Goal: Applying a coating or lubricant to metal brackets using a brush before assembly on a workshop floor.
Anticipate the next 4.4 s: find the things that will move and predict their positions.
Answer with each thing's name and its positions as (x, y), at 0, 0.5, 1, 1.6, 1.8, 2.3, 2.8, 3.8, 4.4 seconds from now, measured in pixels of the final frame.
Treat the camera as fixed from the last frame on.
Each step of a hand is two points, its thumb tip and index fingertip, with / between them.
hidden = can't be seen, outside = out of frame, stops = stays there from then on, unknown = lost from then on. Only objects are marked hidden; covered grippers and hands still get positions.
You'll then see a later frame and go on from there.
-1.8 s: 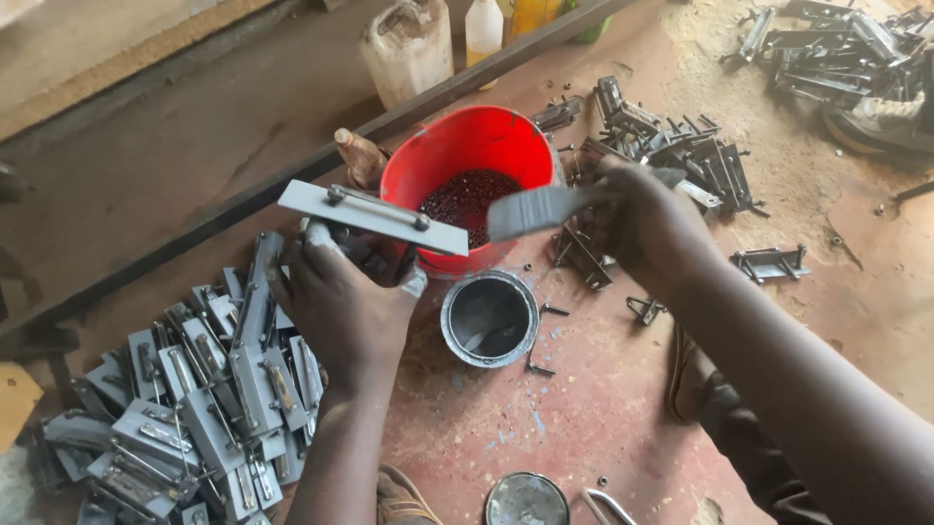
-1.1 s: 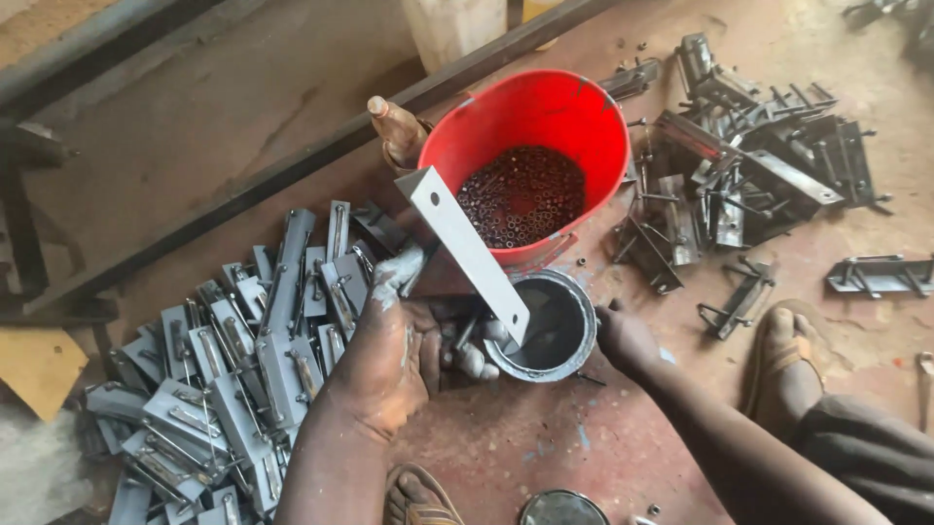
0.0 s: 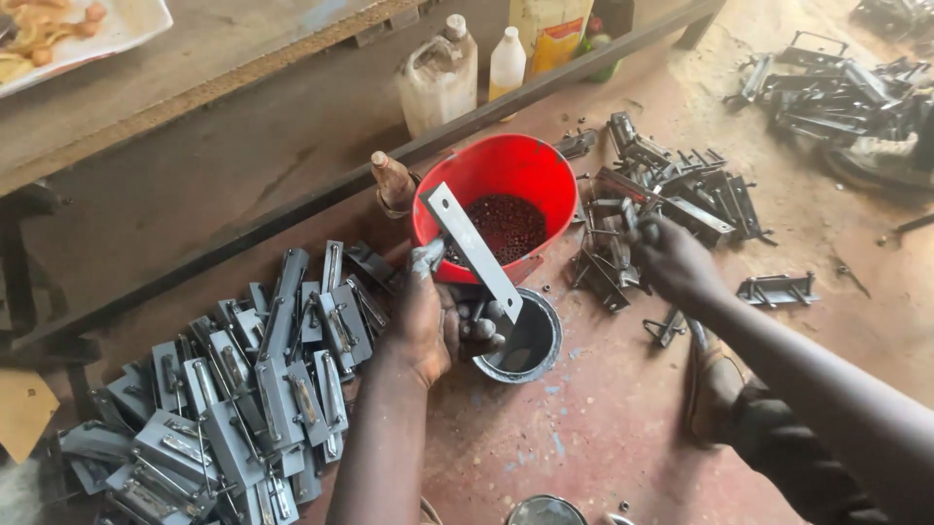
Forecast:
paint brush coated in gray paint: (692, 321) (647, 343) (621, 357) (626, 348) (643, 366) (615, 411) (501, 448) (620, 431) (661, 410)
gray painted angle bracket: (471, 252) (520, 265) (535, 271) (541, 272) (552, 286) (515, 366) (419, 418) (367, 410) (367, 410)
narrow metal strip with two bolts: (630, 227) (615, 265) (577, 276) (559, 276) (557, 293) (514, 361) (424, 416) (376, 410) (376, 410)
narrow metal strip with two bolts: (664, 327) (664, 327) (664, 327) (664, 327) (664, 327) (664, 327) (664, 327) (664, 327) (647, 317)
left hand: (447, 221)/(482, 282) (486, 247)/(536, 302) (510, 259)/(548, 315) (516, 257)/(554, 315) (535, 258)/(572, 316) (462, 283)/(428, 274) (490, 319)/(470, 297) (550, 346)/(516, 336) (534, 371)/(509, 334)
right hand: (630, 236)/(629, 235) (606, 256)/(592, 266) (564, 278)/(556, 287) (538, 292)/(541, 258) (533, 316)/(546, 277) (508, 362)/(522, 340) (414, 408)/(435, 410) (594, 369)/(599, 378) (630, 343)/(671, 349)

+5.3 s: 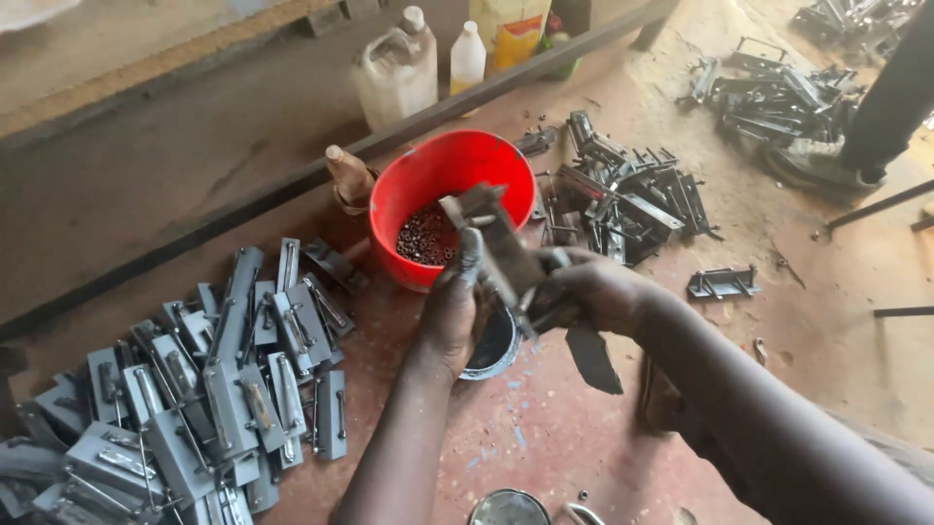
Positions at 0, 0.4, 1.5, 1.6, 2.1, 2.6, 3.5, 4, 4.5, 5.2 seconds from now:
paint brush coated in gray paint: (582, 332) (639, 332) (587, 324) (585, 333) (599, 331) (613, 329) (627, 329) (611, 331) (607, 330) (590, 318)
bare steel angle bracket: (498, 260) (513, 301) (509, 291) (514, 295) (510, 308) (507, 308) stops
narrow metal strip with two bolts: (492, 265) (511, 304) (505, 296) (511, 299) (497, 306) stops
left hand: (481, 228)/(502, 232) (500, 256)/(506, 271) (494, 243)/(530, 279) (499, 238)/(534, 276) (495, 236)/(539, 288) (495, 241)/(531, 294) (501, 243)/(531, 288) (498, 247)/(526, 290) (501, 251)/(521, 287) (493, 245)/(519, 288)
right hand: (534, 302)/(511, 275) (559, 227)/(554, 261) (541, 228)/(534, 267) (533, 234)/(532, 277) (530, 258)/(536, 234) (527, 245)/(524, 223) (527, 263)/(528, 248) (528, 249)/(530, 271) (537, 231)/(530, 268) (529, 255)/(525, 250)

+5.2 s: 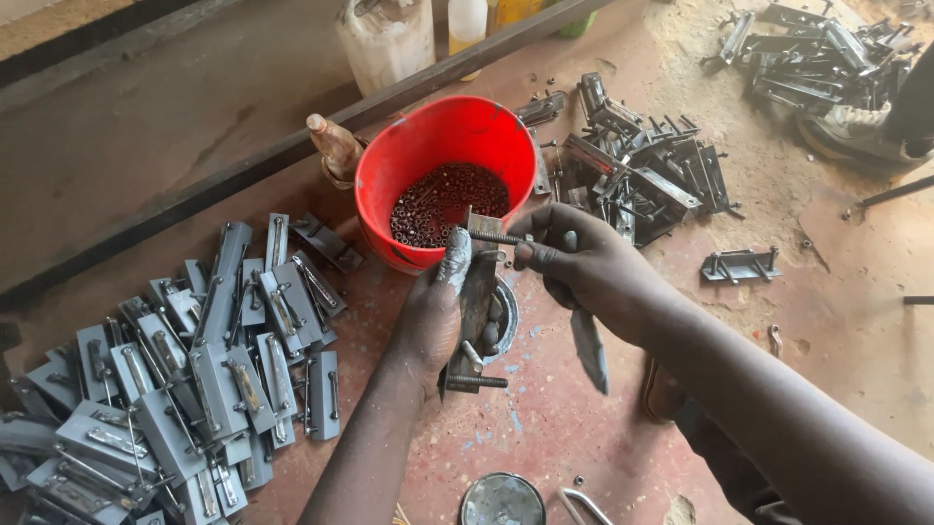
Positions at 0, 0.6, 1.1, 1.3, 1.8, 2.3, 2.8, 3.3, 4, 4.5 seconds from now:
paint brush coated in gray paint: (581, 315) (582, 322) (575, 324) (578, 322) (579, 325) (584, 294) (583, 339) (581, 382) (604, 382) hidden
bare steel angle bracket: (476, 302) (478, 303) (478, 302) (476, 303) (470, 301) (431, 298) (468, 288) (453, 292) (473, 276) (413, 292)
narrow metal strip with two bolts: (466, 308) (466, 309) (466, 308) (465, 308) (460, 306) (420, 287) (469, 288) (487, 291) (497, 281) (567, 303)
left hand: (473, 231)/(503, 279) (476, 235)/(508, 282) (476, 230)/(507, 278) (471, 229)/(500, 276) (469, 237)/(494, 280) (429, 237)/(443, 278) (471, 235)/(464, 240) (446, 245)/(443, 257) (477, 274)/(471, 268) (396, 267)/(400, 260)
right hand: (513, 243)/(511, 236) (520, 241)/(522, 244) (520, 228)/(515, 230) (519, 243)/(522, 242) (528, 230)/(538, 239) (507, 205)/(519, 191) (453, 314)/(481, 309) (465, 307)/(483, 303) (482, 304)/(506, 294) (551, 315)/(572, 303)

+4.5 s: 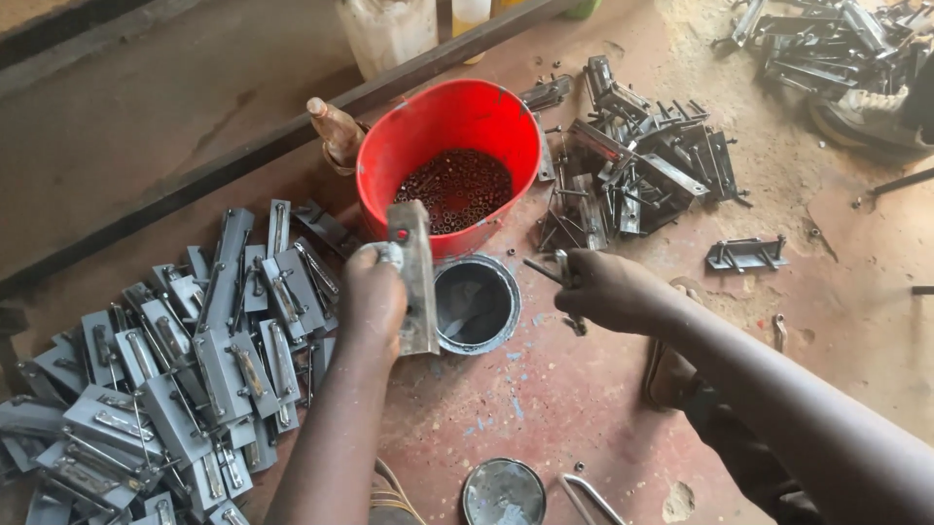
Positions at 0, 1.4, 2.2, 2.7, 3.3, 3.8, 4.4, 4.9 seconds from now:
paint brush coated in gray paint: hidden (574, 273) (465, 308) (507, 260) (522, 215) (496, 212) (562, 165) (568, 178)
bare steel angle bracket: (413, 279) (440, 202) (382, 193) (417, 192) (423, 247) (443, 257) (427, 243) (433, 239)
narrow metal strip with two bolts: (569, 292) (541, 293) stops
left hand: (396, 254)/(400, 247) (407, 250)/(416, 228) (361, 237)/(363, 221) (370, 222)/(373, 206) (360, 258)/(375, 248) (396, 255)/(406, 257) (360, 254)/(367, 245) (365, 250)/(376, 244)
right hand: (552, 302)/(573, 291) (572, 194)/(581, 241) (461, 308)/(457, 296) (531, 235)/(530, 235) (555, 184)/(548, 204) (526, 166)/(526, 185) (597, 124)/(595, 140) (590, 142)/(590, 159)

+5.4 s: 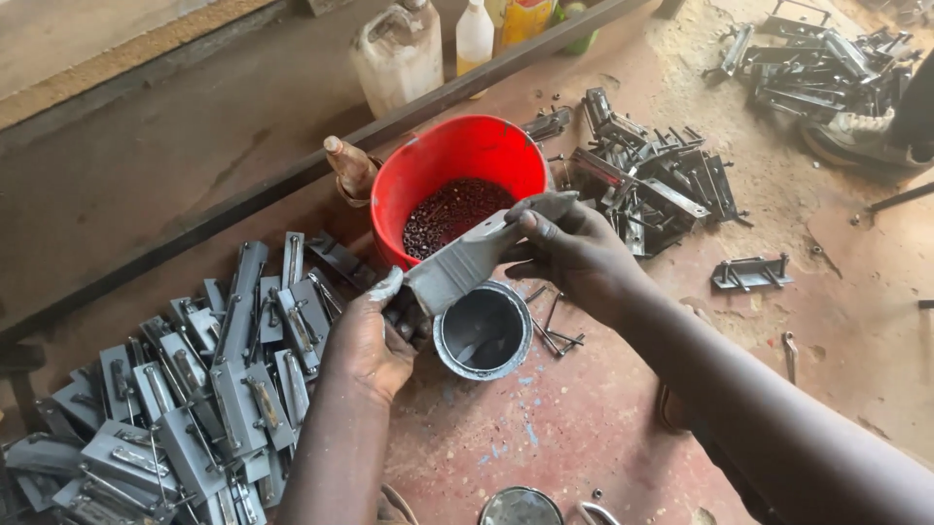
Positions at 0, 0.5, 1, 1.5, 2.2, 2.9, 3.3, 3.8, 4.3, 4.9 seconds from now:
paint brush coated in gray paint: (493, 245) (513, 232) (534, 218) (571, 188) (491, 259) (507, 238) (614, 184) (591, 186) (527, 236) (551, 230)
bare steel angle bracket: (455, 267) (459, 262) (442, 250) (445, 267) (450, 253) (450, 276) (433, 285) (393, 306) (398, 267) (451, 259)
left hand: (400, 269)/(402, 280) (399, 278)/(402, 287) (381, 284)/(385, 289) (381, 290)/(383, 298) (393, 282)/(399, 289) (423, 267)/(432, 266) (390, 284)/(392, 284) (366, 325)/(378, 322) (352, 293)/(335, 279) (398, 277)/(395, 269)
right hand: (524, 218)/(515, 214) (549, 202)/(540, 201) (522, 240)/(512, 227) (600, 161)/(597, 164) (526, 222)/(506, 221) (532, 195)/(531, 207) (632, 151)/(635, 162) (617, 154)/(617, 165) (555, 197)/(553, 213) (564, 198)/(570, 212)

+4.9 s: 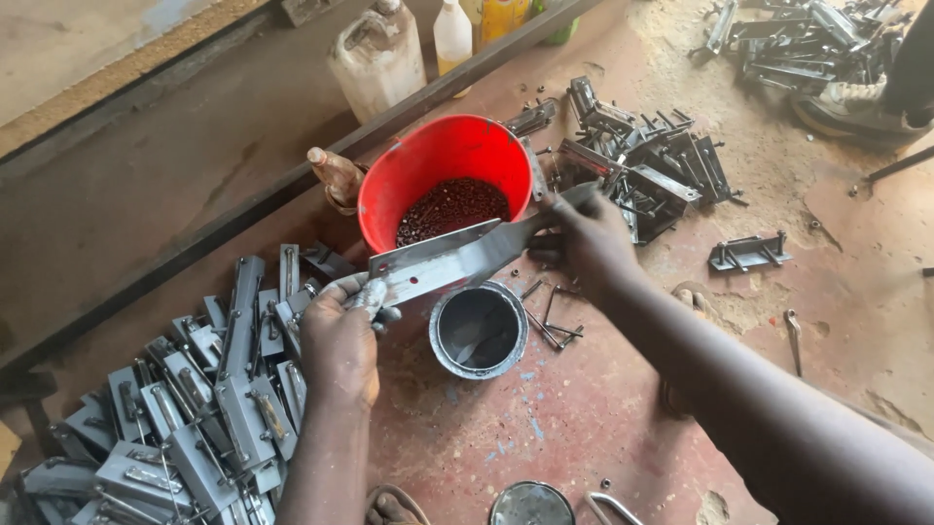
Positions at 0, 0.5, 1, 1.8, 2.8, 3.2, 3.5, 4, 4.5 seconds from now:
paint brush coated in gray paint: (533, 227) (536, 232) (614, 257) (518, 206) (533, 211) (486, 242) (551, 188) (539, 205) (557, 186)
bare steel angle bracket: (433, 264) (433, 266) (468, 284) (468, 278) (434, 262) (437, 268) (434, 261) (431, 260) (425, 257)
left hand: (381, 287)/(378, 279) (383, 286)/(374, 285) (422, 281)/(427, 283) (408, 301)/(418, 301) (387, 273)/(403, 310) (401, 286)/(412, 309) (393, 285)/(382, 311) (394, 295)/(376, 314) (388, 297)/(373, 314)
right hand: (543, 195)/(551, 208) (530, 177)/(537, 194) (502, 267)/(502, 254) (537, 175)/(522, 196) (533, 217)/(525, 198) (480, 234)/(471, 228) (546, 177)/(541, 191) (531, 193)/(526, 202) (557, 175)/(549, 175)

